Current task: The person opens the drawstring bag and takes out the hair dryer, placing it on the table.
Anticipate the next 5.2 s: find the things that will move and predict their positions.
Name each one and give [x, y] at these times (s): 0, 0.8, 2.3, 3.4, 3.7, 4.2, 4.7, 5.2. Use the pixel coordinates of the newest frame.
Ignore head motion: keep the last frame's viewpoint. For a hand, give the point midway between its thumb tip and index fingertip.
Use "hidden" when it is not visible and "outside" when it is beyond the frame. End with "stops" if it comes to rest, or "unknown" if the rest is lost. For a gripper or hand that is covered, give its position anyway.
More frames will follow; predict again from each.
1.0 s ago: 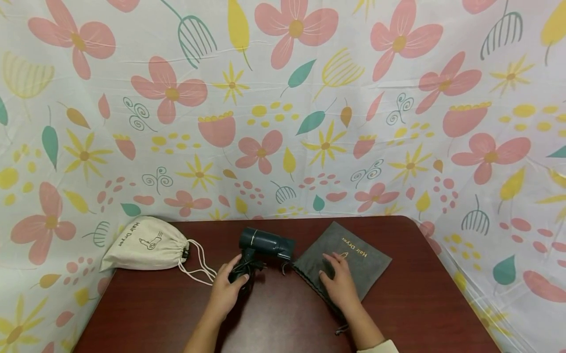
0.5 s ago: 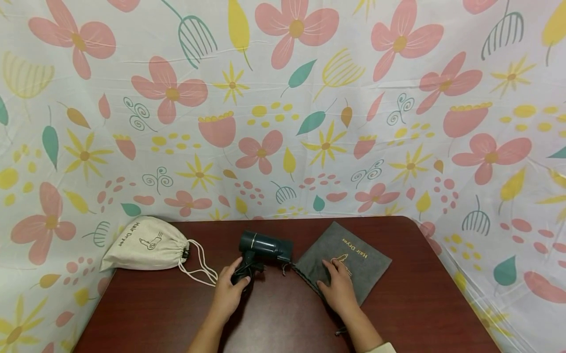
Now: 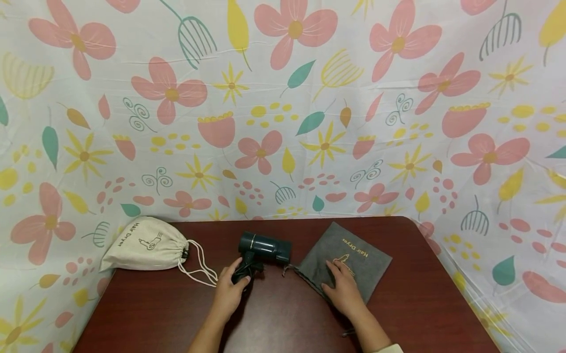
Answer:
dark green hair dryer: [261, 251] [260, 245] [254, 231] [255, 226] stops
gray drawstring bag: [344, 265] [353, 263] [366, 258] [368, 252] stops
left hand: [255, 267] [255, 260] [252, 250] [255, 245] stops
right hand: [333, 273] [350, 273] [372, 268] [376, 261] stops

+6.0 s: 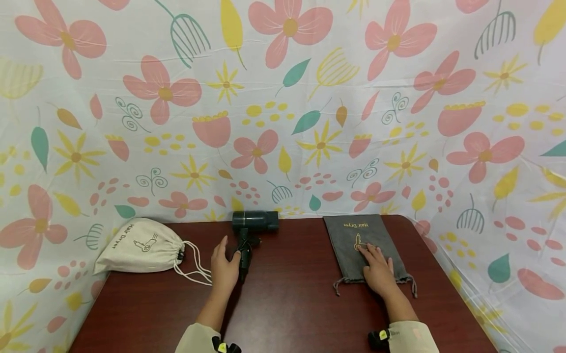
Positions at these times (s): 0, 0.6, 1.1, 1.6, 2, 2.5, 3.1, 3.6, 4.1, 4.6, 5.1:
left hand: [241, 243] [227, 243] [211, 241] [197, 243] [192, 243] [188, 247] [188, 249] stops

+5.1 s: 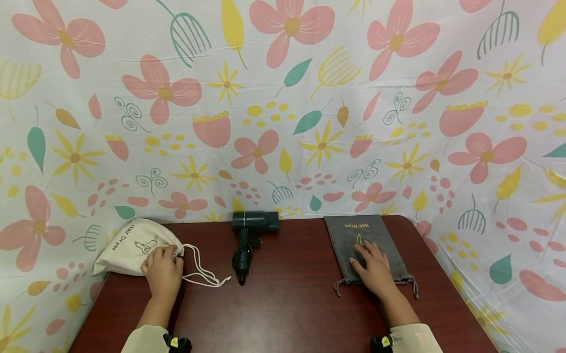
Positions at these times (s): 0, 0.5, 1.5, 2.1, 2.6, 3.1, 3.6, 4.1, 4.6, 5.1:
cream drawstring bag: [141, 248] [142, 249] [148, 253] [154, 255] [157, 256] [159, 258] [162, 262] [168, 267] [172, 271] [177, 277]
left hand: [185, 253] [185, 253] [189, 258] [193, 263] [195, 268] [198, 272] [202, 278] [210, 284] [216, 291] [223, 298]
right hand: [363, 253] [358, 251] [343, 248] [330, 256] [320, 262] [310, 265] [299, 273] [287, 283] [278, 289] [272, 294]

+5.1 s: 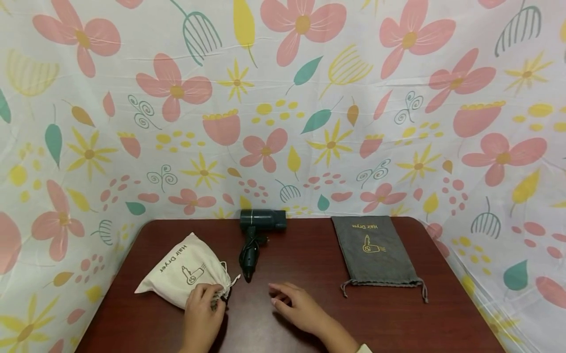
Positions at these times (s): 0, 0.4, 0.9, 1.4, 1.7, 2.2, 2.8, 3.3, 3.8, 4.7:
cream drawstring bag: [186, 273] [190, 277] [192, 279] [192, 278] [193, 279] [193, 279] [195, 278] [195, 279] [196, 278] [202, 281]
left hand: [230, 295] [235, 301] [237, 301] [221, 282] [206, 271] [193, 263] [181, 260] stops
right hand: [279, 292] [273, 294] [266, 298] [260, 302] [257, 305] [252, 306] [246, 307] [241, 308] [239, 301] [243, 307]

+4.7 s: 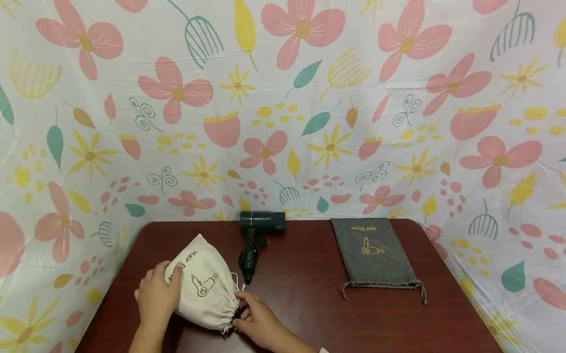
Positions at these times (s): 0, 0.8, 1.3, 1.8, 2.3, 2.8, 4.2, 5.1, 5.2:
cream drawstring bag: [202, 282] [210, 277] [226, 272] [242, 267] [258, 264] [271, 264] [291, 270] stops
left hand: [183, 263] [195, 253] [212, 245] [232, 237] [252, 230] [268, 229] [297, 235] [301, 241] [301, 241]
right hand: [242, 309] [251, 311] [263, 311] [273, 307] [283, 305] [291, 305] [301, 310] stops

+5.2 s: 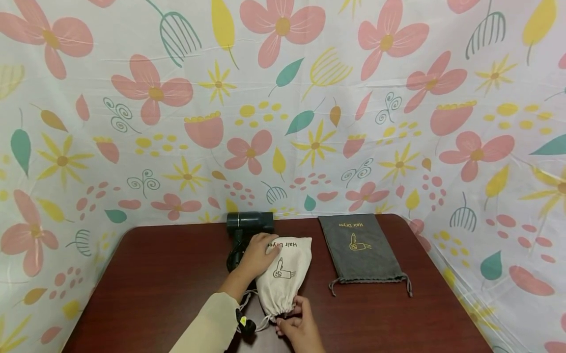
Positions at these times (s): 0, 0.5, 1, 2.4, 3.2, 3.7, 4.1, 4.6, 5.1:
left hand: [289, 241] [286, 239] [274, 259] [284, 303] stops
right hand: [292, 309] [297, 303] [299, 300] [297, 299] [298, 300] [300, 301] [301, 302] [304, 301] [306, 301]

